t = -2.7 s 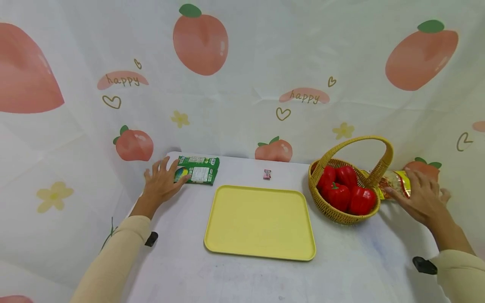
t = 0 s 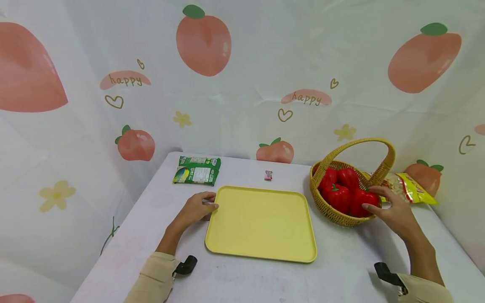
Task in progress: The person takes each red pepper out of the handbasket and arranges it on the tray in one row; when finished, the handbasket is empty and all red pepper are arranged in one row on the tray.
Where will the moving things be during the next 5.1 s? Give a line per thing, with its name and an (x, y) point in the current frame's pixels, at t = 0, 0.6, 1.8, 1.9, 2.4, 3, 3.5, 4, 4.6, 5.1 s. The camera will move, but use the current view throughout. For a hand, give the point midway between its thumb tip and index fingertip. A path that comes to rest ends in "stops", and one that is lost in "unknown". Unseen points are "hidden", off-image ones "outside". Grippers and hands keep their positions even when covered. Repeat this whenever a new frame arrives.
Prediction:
red bell pepper: (365, 203) (366, 202) (359, 185) (354, 184) (322, 187) (288, 192) (265, 195) (251, 194) (238, 195) (233, 197)
right hand: (365, 197) (365, 196) (361, 183) (356, 184) (325, 186) (288, 191) (264, 193) (248, 194) (235, 195) (230, 196)

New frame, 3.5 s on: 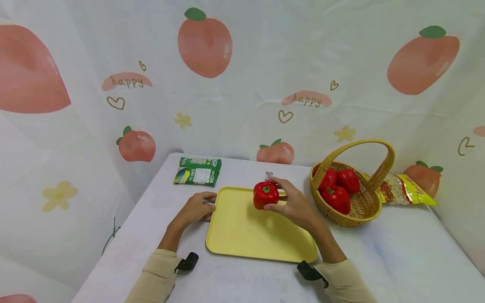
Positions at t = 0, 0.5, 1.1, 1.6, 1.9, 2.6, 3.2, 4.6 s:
red bell pepper: (266, 195) (252, 195) (239, 195) (234, 198) (233, 199) (232, 200) stops
right hand: (265, 193) (249, 195) (236, 196) (230, 197) (230, 198) (233, 199) stops

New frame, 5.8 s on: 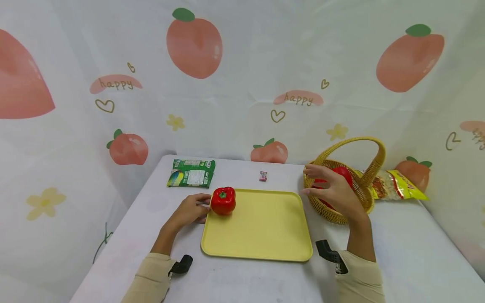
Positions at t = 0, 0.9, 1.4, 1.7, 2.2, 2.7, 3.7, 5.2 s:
red bell pepper: (330, 197) (330, 197) (329, 196) (329, 196) (329, 195) (334, 189) (301, 180) (253, 198)
right hand: (303, 179) (331, 186) (328, 189) (326, 190) (325, 191) (335, 182) (305, 178) (256, 195)

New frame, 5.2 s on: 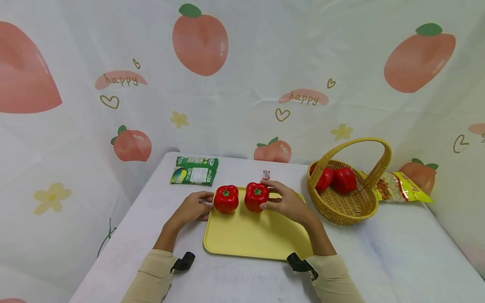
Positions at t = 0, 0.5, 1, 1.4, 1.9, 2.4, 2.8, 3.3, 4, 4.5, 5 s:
right hand: (259, 194) (257, 195) (256, 197) (255, 198) (255, 198) (253, 198) (253, 199) (253, 198) (272, 192) (316, 188) (342, 170)

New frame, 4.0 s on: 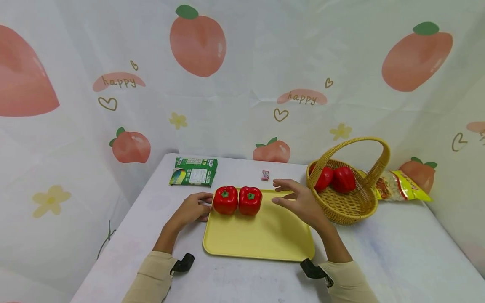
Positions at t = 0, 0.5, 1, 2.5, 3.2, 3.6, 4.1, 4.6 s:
right hand: (272, 192) (315, 188) (341, 170) (337, 171) (338, 176) (341, 174) (346, 174) (349, 177)

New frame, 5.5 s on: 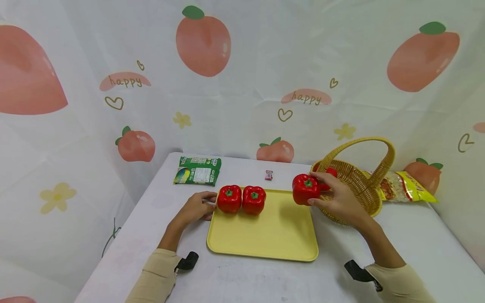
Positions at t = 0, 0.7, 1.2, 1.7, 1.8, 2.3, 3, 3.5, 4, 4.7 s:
red bell pepper: (306, 189) (285, 193) (280, 197) (279, 199) stops
right hand: (308, 189) (286, 193) (281, 196) (280, 199) (280, 199) (279, 200) (279, 202) (279, 201) (280, 202) (290, 196)

